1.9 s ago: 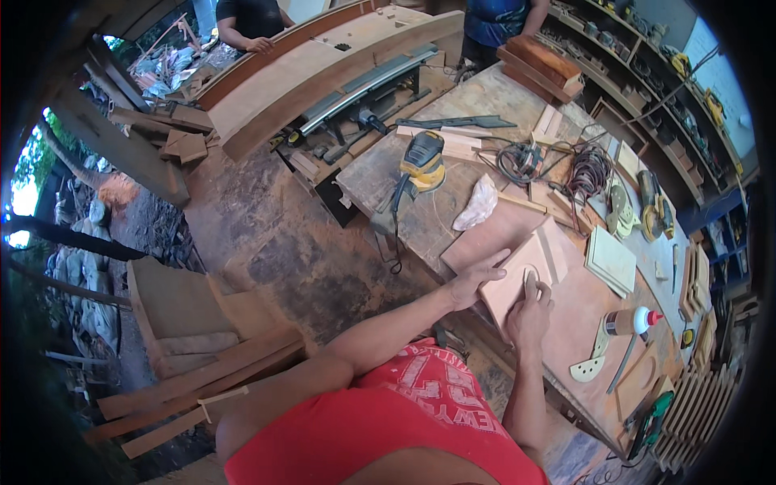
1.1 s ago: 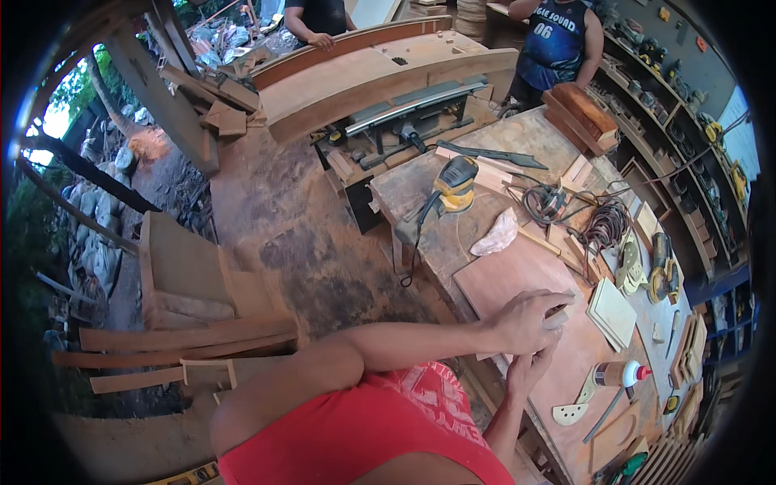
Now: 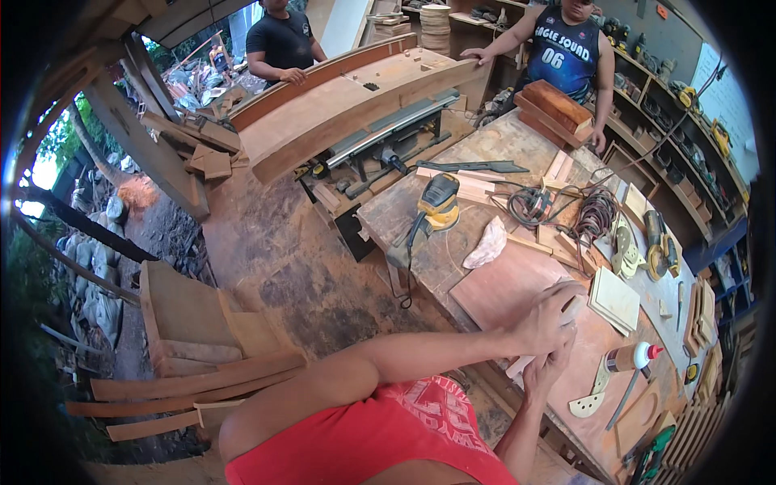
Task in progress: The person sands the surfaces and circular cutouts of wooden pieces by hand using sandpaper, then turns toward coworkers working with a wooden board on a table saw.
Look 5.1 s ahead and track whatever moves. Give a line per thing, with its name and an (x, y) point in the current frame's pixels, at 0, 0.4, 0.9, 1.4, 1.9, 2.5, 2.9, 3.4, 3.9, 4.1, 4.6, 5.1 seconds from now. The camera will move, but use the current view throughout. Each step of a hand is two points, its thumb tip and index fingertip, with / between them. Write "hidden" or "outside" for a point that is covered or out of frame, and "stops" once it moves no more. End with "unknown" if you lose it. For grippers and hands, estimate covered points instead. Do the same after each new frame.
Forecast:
wooden tray with circular recess: (546, 332) (543, 337) (550, 323) (549, 321) (546, 326) (557, 325) (552, 327) (557, 323) (553, 306) (551, 302) (546, 305) (541, 306)
folded sandpaper disc: hidden hidden hidden hidden hidden hidden hidden (562, 323) (548, 317) (544, 318) (548, 334) (558, 308)
left hand: (569, 322)/(581, 289) (568, 321)/(582, 284) (568, 315)/(580, 284) (569, 310)/(579, 281) (567, 310)/(581, 281) (579, 314)/(588, 281) (574, 323)/(579, 295) (574, 310)/(587, 285) (572, 291)/(584, 268) (569, 288)/(582, 265) (557, 294)/(576, 271) (559, 298)/(571, 268)
right hand: (538, 335)/(555, 323) (535, 337)/(556, 320) (545, 330)/(561, 307) (543, 330)/(557, 309) (545, 330)/(556, 308) (549, 327)/(557, 315) (540, 326)/(549, 321) (557, 340)/(569, 325) (538, 330)/(547, 317) (535, 331)/(543, 320) (554, 332)/(552, 328) (545, 309)/(551, 301)

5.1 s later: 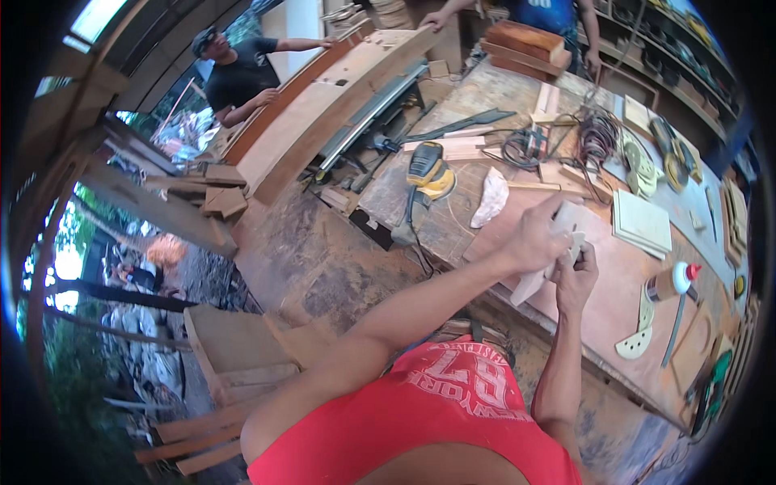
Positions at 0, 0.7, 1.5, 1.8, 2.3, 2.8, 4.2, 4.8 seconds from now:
wooden tray with circular recess: (549, 249) (557, 255) (559, 258) (563, 256) (558, 255) (559, 259) (576, 259) (578, 259)
folded sandpaper disc: (574, 246) (586, 251) (601, 257) (588, 250) (589, 246) (592, 249) (604, 254) (607, 255)
left hand: (566, 235)/(571, 199) (579, 235)/(583, 199) (583, 241)/(591, 205) (585, 241)/(593, 205) (580, 238)/(588, 202) (579, 243)/(587, 205) (598, 243)/(605, 206) (600, 243)/(604, 207)
right hand: (559, 251)/(564, 240) (555, 275)/(568, 259) (600, 252)/(604, 239) (582, 257)/(582, 251) (563, 268)/(563, 256) (560, 262)/(567, 249) (571, 263)/(577, 249) (571, 263)/(581, 249)

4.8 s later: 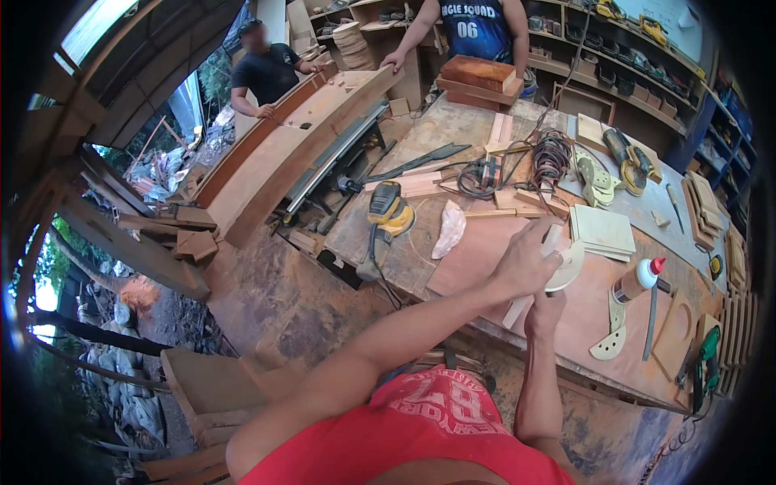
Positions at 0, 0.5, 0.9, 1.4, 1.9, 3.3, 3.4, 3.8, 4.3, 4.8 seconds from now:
wooden tray with circular recess: (536, 274) (536, 275) (540, 273) (524, 265) (523, 261) (531, 261) (531, 260) (522, 273) (545, 296) (558, 303)
folded sandpaper disc: (566, 267) (566, 274) (575, 262) (544, 268) (533, 269) (546, 269) (555, 271) (566, 302) (566, 312) hidden
left hand: (555, 256)/(555, 223) (556, 253)/(560, 218) (558, 254)/(558, 223) (541, 240)/(546, 215) (536, 237)/(542, 214) (549, 236)/(547, 210) (549, 237)/(546, 211) (544, 251)/(541, 219) (570, 290)/(567, 254) (594, 327)/(584, 288)
right hand: (532, 279)/(541, 265) (537, 277)/(543, 267) (536, 275)/(541, 261) (515, 285)/(525, 270) (508, 282)/(523, 261) (520, 277)/(523, 269) (533, 279)/(536, 271) (555, 308)/(548, 310) (539, 350)/(546, 311) (536, 361)/(555, 335)

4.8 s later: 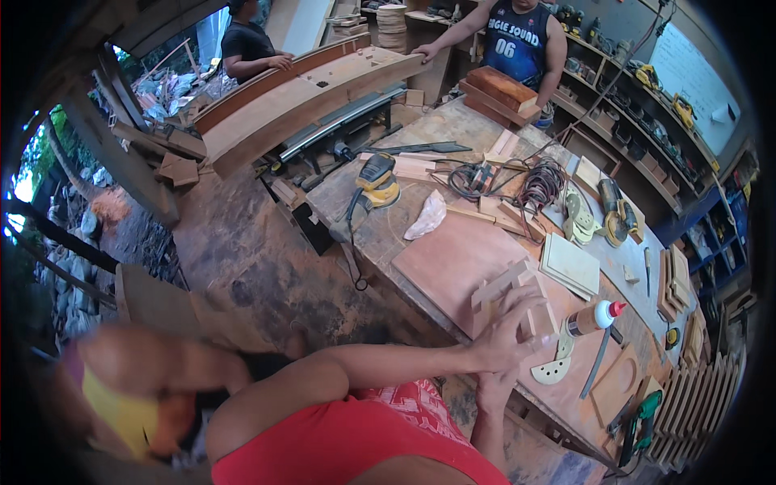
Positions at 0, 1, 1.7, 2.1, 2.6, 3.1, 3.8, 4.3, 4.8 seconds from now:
wooden tray with circular recess: (514, 309) (519, 309) (367, 167) (246, 183) (186, 189) (165, 203) (175, 273) (189, 278) (187, 267)
left hand: (543, 341)/(543, 301) (307, 416)/(346, 415) (109, 250)/(112, 251) (187, 241)/(199, 234) (165, 224)/(178, 220) (150, 213)/(159, 214) (180, 268)/(182, 278) (190, 279)/(188, 287) (188, 270)/(186, 277)
right hand: (479, 360)/(504, 341) (527, 334)/(543, 315) (369, 211)/(405, 171) (244, 204)/(268, 179) (192, 174)/(196, 173) (189, 173)/(201, 156) (171, 139)/(169, 134) (146, 133)/(143, 129) (144, 132)/(141, 128)

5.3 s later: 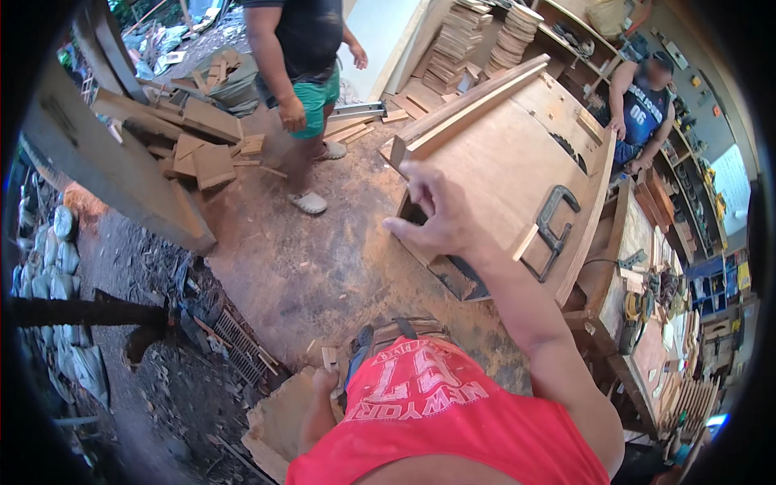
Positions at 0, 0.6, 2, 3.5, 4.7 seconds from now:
wooden tray with circular recess: (330, 361) (312, 374) (325, 385) (307, 352) (349, 349)
left hand: (337, 372)/(329, 376) (326, 378)/(315, 376) (340, 385)/(340, 392) (320, 366)/(308, 365) (353, 369)/(339, 360)
right hand: (389, 217)/(406, 148) (507, 118)/(507, 123) (509, 96)/(498, 100) (589, 187)/(601, 167) (662, 333)/(670, 322)

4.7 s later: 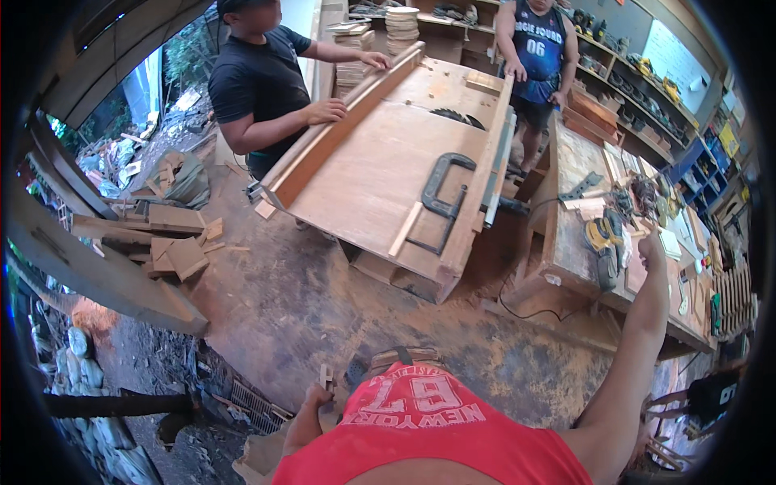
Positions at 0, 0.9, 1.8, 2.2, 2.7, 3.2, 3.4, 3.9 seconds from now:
wooden tray with circular recess: (326, 378) (353, 357) (379, 338) (412, 348) (464, 348) (439, 359) (450, 346) (489, 339)
left hand: (334, 396)/(322, 391) (354, 371)/(343, 370) (373, 354)/(363, 344) (412, 361)/(398, 354) (464, 363)/(448, 361) (443, 371)/(427, 371) (448, 361)/(431, 359) (482, 347)/(471, 337)
right hand: (648, 245)/(653, 229) (583, 324)/(593, 309) (493, 417)/(496, 415) (516, 434)/(514, 433) (572, 410)/(572, 405) (545, 418)/(543, 417) (553, 409)/(551, 409) (550, 422)/(551, 421)

